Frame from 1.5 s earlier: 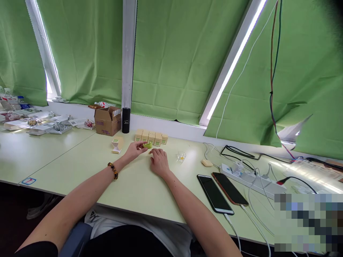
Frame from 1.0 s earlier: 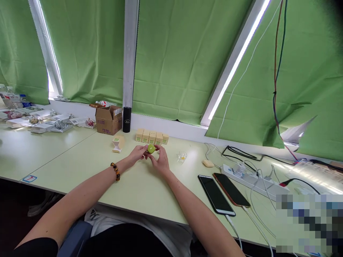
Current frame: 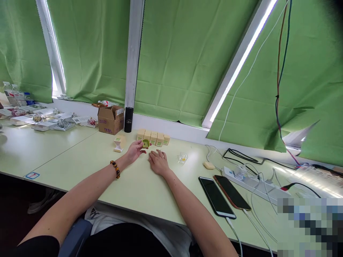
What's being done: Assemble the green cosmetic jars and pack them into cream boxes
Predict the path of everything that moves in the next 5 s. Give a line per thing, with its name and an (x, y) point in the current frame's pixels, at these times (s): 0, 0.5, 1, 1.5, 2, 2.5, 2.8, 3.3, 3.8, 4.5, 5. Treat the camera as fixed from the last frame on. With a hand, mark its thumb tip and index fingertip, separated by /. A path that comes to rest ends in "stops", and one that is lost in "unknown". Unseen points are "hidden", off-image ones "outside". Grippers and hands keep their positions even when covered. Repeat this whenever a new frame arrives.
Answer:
small green jar: (146, 143) (146, 144) (150, 147) (151, 149) (154, 151) (154, 152) (154, 153) (154, 155) (155, 156) (154, 153) (158, 152)
left hand: (145, 143)/(147, 143) (146, 143)/(149, 142) (149, 146)/(154, 145) (151, 148)/(155, 146) (153, 152)/(157, 147) (153, 153)/(157, 149) (153, 153)/(158, 149) (154, 156)/(159, 151) (155, 157)/(159, 152) (155, 155)/(158, 150) (157, 154)/(157, 148)
right hand: (151, 158)/(148, 157) (158, 147)/(159, 145) (161, 152)/(161, 151) (161, 153)/(161, 151) (159, 155)/(159, 153) (161, 153)/(161, 150) (159, 154)/(159, 152) (159, 156)/(156, 154) (158, 156)/(154, 156) (159, 157)/(155, 152) (157, 156)/(158, 148)

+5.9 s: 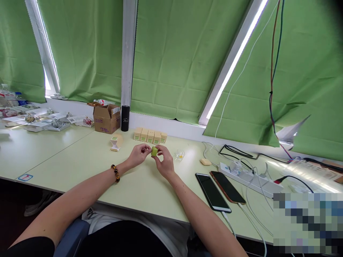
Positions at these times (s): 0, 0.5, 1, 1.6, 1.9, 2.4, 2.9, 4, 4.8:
left hand: (152, 150)/(151, 152) (152, 149)/(150, 151) (151, 149)/(150, 151) (151, 150)/(150, 152) (150, 148)/(148, 151) (145, 146)/(146, 144) (153, 156)/(155, 146) stops

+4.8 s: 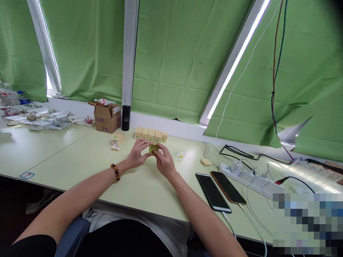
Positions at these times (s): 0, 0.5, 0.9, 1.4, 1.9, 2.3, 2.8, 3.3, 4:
small green jar: (153, 148) (153, 147) (152, 151) (154, 151) (149, 144) (148, 143) (148, 142) (149, 143) (151, 145)
left hand: (152, 153)/(155, 144) (151, 146)/(151, 150) (150, 145)/(149, 157) (149, 154)/(155, 143) (150, 146)/(151, 142) (147, 145)/(150, 144) (149, 143)/(147, 138) (149, 143)/(149, 139) (150, 145)/(152, 141)
right hand: (156, 154)/(151, 151) (156, 154)/(157, 144) (154, 155)/(154, 147) (154, 153)/(156, 147) (168, 149)/(168, 146) (162, 153)/(162, 146) (158, 148)/(160, 144) (164, 147)/(162, 144) (157, 151)/(160, 143)

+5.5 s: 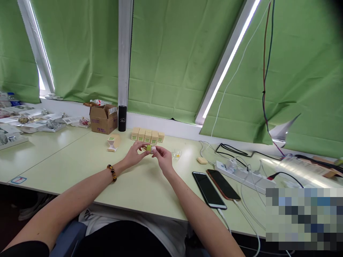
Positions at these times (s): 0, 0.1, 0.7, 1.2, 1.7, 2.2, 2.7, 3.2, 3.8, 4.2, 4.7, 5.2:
right hand: (153, 149)/(152, 147) (153, 148)/(152, 147) (151, 149)/(152, 147) (152, 149)/(151, 147) (150, 149)/(150, 148) (150, 155)/(148, 148) stops

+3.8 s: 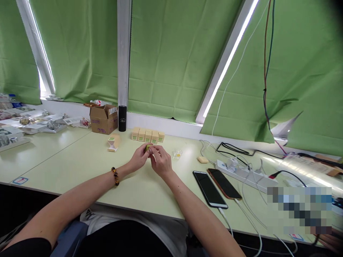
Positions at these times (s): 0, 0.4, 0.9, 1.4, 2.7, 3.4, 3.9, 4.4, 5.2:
small green jar: (147, 148) (146, 150) (146, 149) (147, 148) (147, 149) (142, 143) (138, 141) (138, 142) (143, 143)
small white round insert: (150, 151) (148, 151) (149, 152) (148, 151) hidden hidden (140, 142) (140, 142) hidden
clear plastic holder: (177, 153) (177, 153) (177, 153) (177, 153) (177, 153) (175, 152) (147, 152) stops
left hand: (151, 150)/(154, 145) (153, 152)/(154, 148) (151, 151)/(154, 148) (150, 149)/(154, 150) (148, 153)/(150, 145) (142, 141)/(144, 144) (137, 136)/(140, 141) (137, 136)/(142, 142) (142, 142)/(144, 145)
right hand: (152, 153)/(148, 147) (150, 155)/(148, 145) (151, 154)/(148, 146) (151, 154)/(150, 145) (158, 148)/(157, 143) (174, 156)/(173, 153) (149, 153)/(151, 150) (156, 148)/(154, 148) (147, 155)/(153, 145)

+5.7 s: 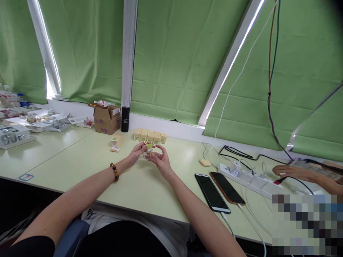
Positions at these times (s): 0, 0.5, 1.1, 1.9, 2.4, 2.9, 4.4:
small green jar: (148, 146) (149, 147) (150, 150) (153, 148) (153, 148) (153, 148) (155, 151)
clear plastic holder: (150, 153) (150, 153) (150, 153) (153, 150) (153, 151) (153, 151) (157, 153)
left hand: (147, 146)/(150, 145) (147, 146)/(151, 145) (148, 146)/(153, 146) (148, 148)/(149, 141) (152, 154)/(152, 144) stops
right hand: (152, 153)/(156, 147) (153, 153)/(156, 146) (153, 153)/(157, 146) (156, 150)/(160, 145) (157, 151)/(156, 144) (156, 151)/(156, 144) (160, 148)/(155, 148)

